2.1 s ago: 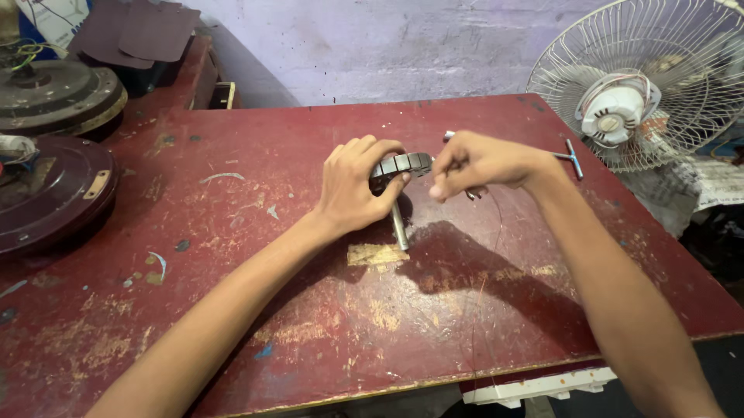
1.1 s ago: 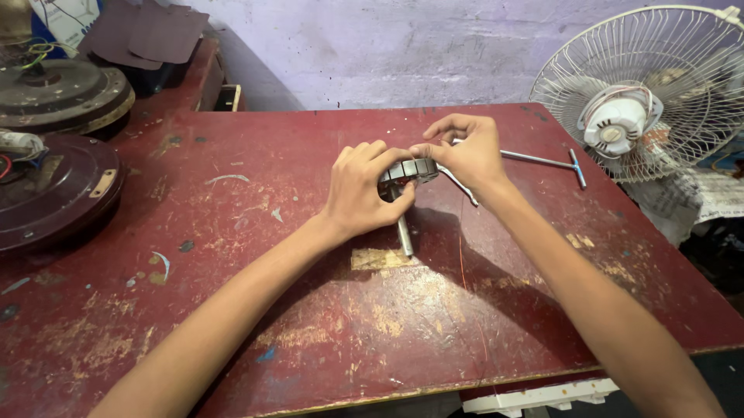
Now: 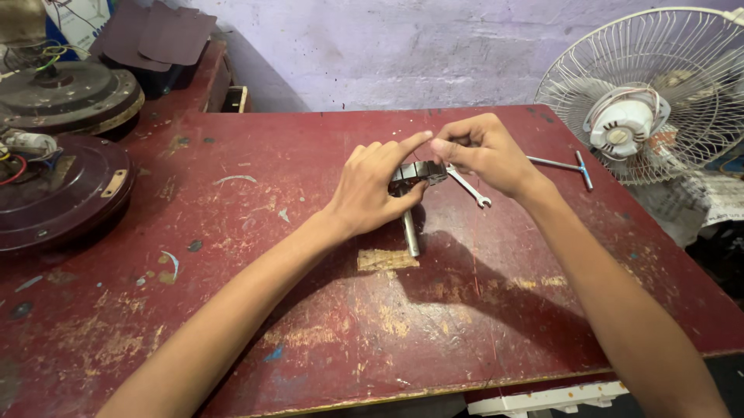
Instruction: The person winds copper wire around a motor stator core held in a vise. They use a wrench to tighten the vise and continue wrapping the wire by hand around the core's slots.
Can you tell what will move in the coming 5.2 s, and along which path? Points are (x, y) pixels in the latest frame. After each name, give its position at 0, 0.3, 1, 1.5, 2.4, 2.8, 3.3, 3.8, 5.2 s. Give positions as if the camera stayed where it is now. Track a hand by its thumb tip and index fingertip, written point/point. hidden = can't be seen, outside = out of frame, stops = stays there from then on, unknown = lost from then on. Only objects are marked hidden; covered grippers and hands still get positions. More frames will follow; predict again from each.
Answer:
thin copper wire: (474, 250) (482, 255) (486, 264) (497, 255) (516, 252) (504, 257) (504, 270) (482, 261) (505, 287)
left hand: (420, 188)/(426, 132) (420, 188)/(411, 166) (420, 182)/(405, 166) (416, 187)/(402, 167) (417, 189)/(406, 165) (417, 187)/(404, 167) (418, 186)/(404, 167) (424, 185)/(412, 162) (423, 188)/(415, 162)
right hand: (435, 146)/(439, 163) (424, 159)/(446, 179) (418, 232)/(434, 237) (466, 174)/(476, 190) (450, 155)/(454, 161) (430, 142)/(435, 141) (436, 142)/(446, 139) (419, 148)/(421, 147) (437, 173)/(442, 175)

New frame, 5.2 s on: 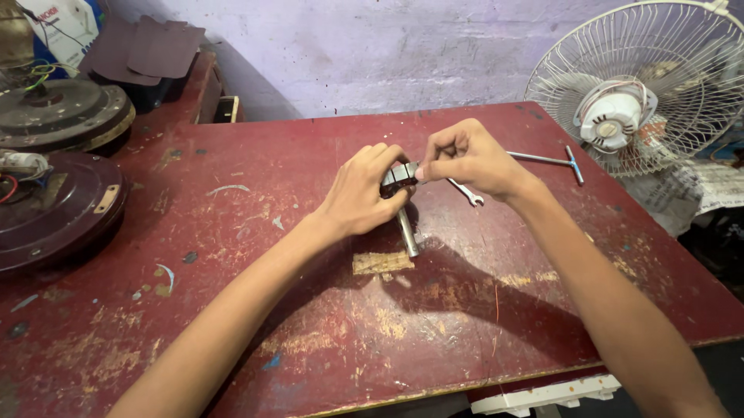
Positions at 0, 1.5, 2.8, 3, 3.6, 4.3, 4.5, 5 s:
thin copper wire: (494, 284) (490, 267) (464, 252) (453, 259) (451, 265) (456, 271) (456, 274) (467, 254)
left hand: (408, 190)/(400, 164) (414, 187)/(405, 168) (405, 190)/(395, 172) (403, 191)/(403, 139) (402, 188)/(398, 154) (401, 186)/(390, 165) stops
right hand: (422, 175)/(427, 176) (448, 169)/(449, 172) (445, 166)/(448, 176) (431, 138)/(428, 149) (415, 181)/(428, 197) (425, 220)/(439, 229) (431, 230)/(446, 239) (451, 153)/(461, 167)

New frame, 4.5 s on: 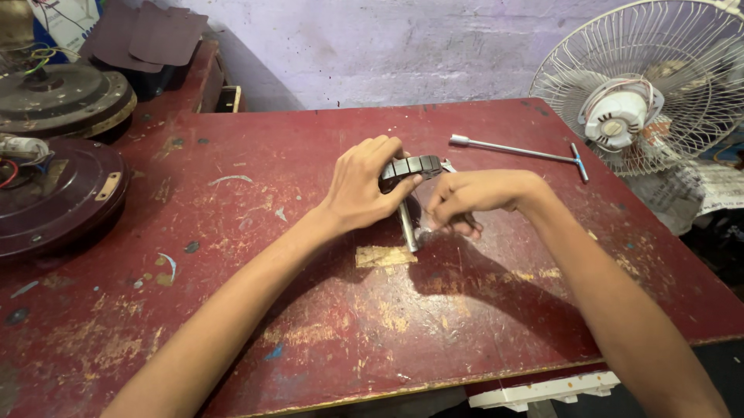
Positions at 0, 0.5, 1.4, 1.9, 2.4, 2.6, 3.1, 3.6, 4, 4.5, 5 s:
thin copper wire: (462, 269) (474, 250) (463, 256) (451, 257) (449, 252) (446, 254) (442, 265) (443, 272) (450, 293) (489, 256) (482, 264)
left hand: (417, 178)/(398, 158) (417, 181)/(396, 159) (416, 181)/(409, 146) (410, 179)/(405, 157) (408, 180)/(402, 131) (411, 180)/(409, 139) (409, 180)/(392, 160) (402, 181)/(386, 164) (410, 181)/(404, 150) (410, 183)/(406, 160) (408, 184)/(403, 161)
right hand: (438, 225)/(452, 234) (460, 148)/(471, 162) (430, 142)/(415, 147) (438, 170)/(417, 122) (437, 164)/(428, 156) (431, 163)/(425, 157) (425, 189)/(420, 182) (427, 212)/(417, 205) (441, 245)/(433, 247) (457, 161)/(458, 169) (441, 140)/(434, 151)

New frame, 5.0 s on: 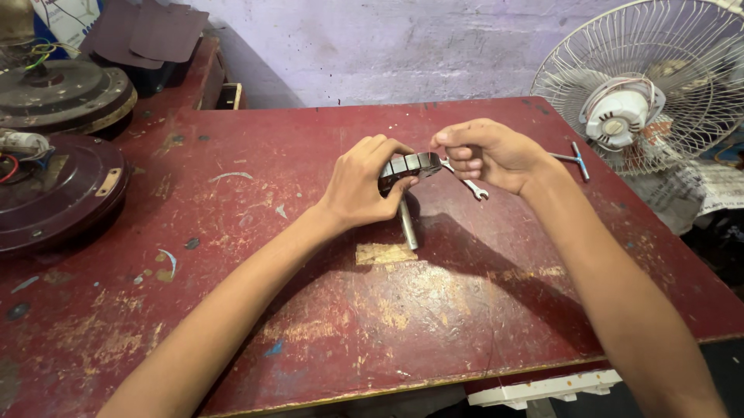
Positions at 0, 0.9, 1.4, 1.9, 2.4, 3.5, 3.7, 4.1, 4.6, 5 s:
thin copper wire: (484, 261) (486, 273) (479, 274) (475, 260) (473, 264) (433, 295) (432, 294) (432, 306) (444, 312) (429, 318)
left hand: (409, 181)/(405, 157) (413, 181)/(417, 145) (410, 180)/(405, 152) (412, 180)/(407, 154) (415, 177)/(405, 151) (411, 177)/(398, 153) stops
right hand: (443, 136)/(435, 148) (429, 166)/(406, 136) (437, 174)/(411, 129) (449, 171)/(444, 152) (435, 154)/(431, 167) (423, 170)/(429, 197) (413, 193)/(422, 218) (398, 222)/(416, 227) (399, 235)/(423, 243) (390, 233)/(421, 229)

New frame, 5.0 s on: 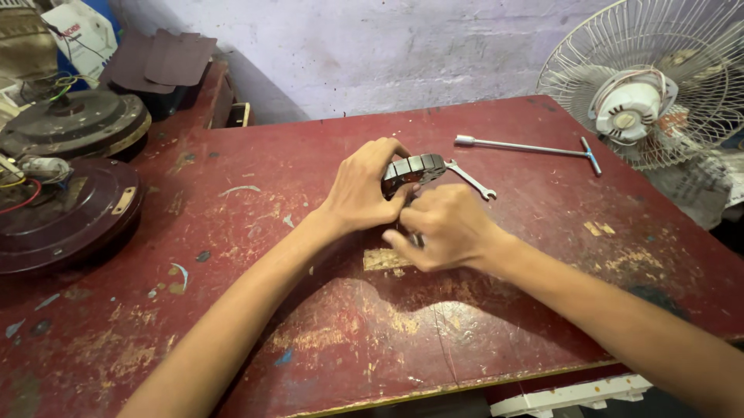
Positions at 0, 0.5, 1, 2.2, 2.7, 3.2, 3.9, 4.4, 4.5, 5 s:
thin copper wire: (435, 319) (417, 326) stops
small open-ended wrench: (470, 179) hidden hidden (475, 117) (457, 177) (432, 180) (430, 188) (426, 186) (428, 185) (424, 179)
left hand: (408, 187)/(400, 158) (404, 193)/(406, 120) (404, 195)/(412, 132) (400, 197)/(412, 144) (403, 197)/(410, 138) (402, 197)/(407, 145) (402, 193)/(406, 159) (400, 192)/(404, 157) (400, 191)/(404, 162) (399, 191)/(399, 161)
right hand: (394, 237)/(425, 232) (420, 186)/(419, 145) (426, 179)/(417, 153) (496, 119)/(499, 139) (467, 152)/(480, 170) (450, 168)/(466, 197) (439, 218)/(445, 209) (428, 201)/(438, 200) (429, 201)/(441, 204) (431, 190)/(438, 193)

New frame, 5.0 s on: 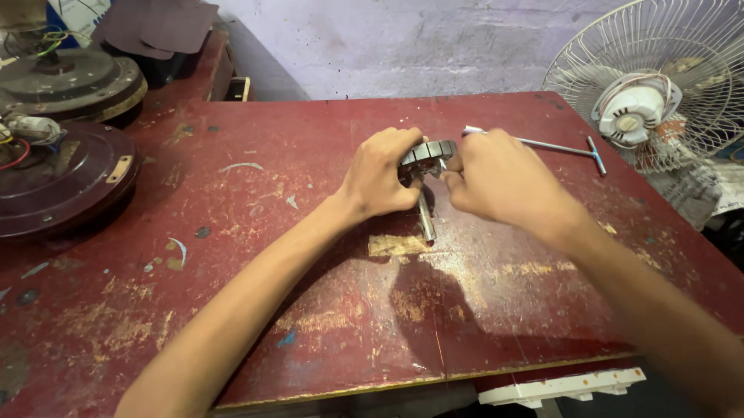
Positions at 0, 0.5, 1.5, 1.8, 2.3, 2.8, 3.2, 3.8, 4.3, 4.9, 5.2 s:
small open-ended wrench: (443, 166) (440, 172) (442, 163) (438, 167) (439, 174) (473, 120) (437, 127) (427, 128) (425, 129) (422, 134) (417, 135)
left hand: (415, 176)/(418, 146) (415, 177)/(420, 143) (414, 180)/(419, 143) (414, 178)/(416, 143) (413, 179)/(415, 147) (412, 179)/(403, 150) (411, 182)/(405, 151) (412, 177)/(399, 148) (406, 178)/(396, 151) (409, 178)/(394, 160) (408, 178)/(393, 162)
right hand: (450, 178)/(455, 181) (438, 195)/(450, 194) (458, 177)/(475, 173) (461, 195)/(465, 198) (439, 187)/(447, 193) (487, 120)/(479, 124) (445, 128)/(454, 119) (439, 122)/(464, 112) (434, 126)/(461, 118) (434, 134)/(445, 131) (430, 128)/(448, 116)

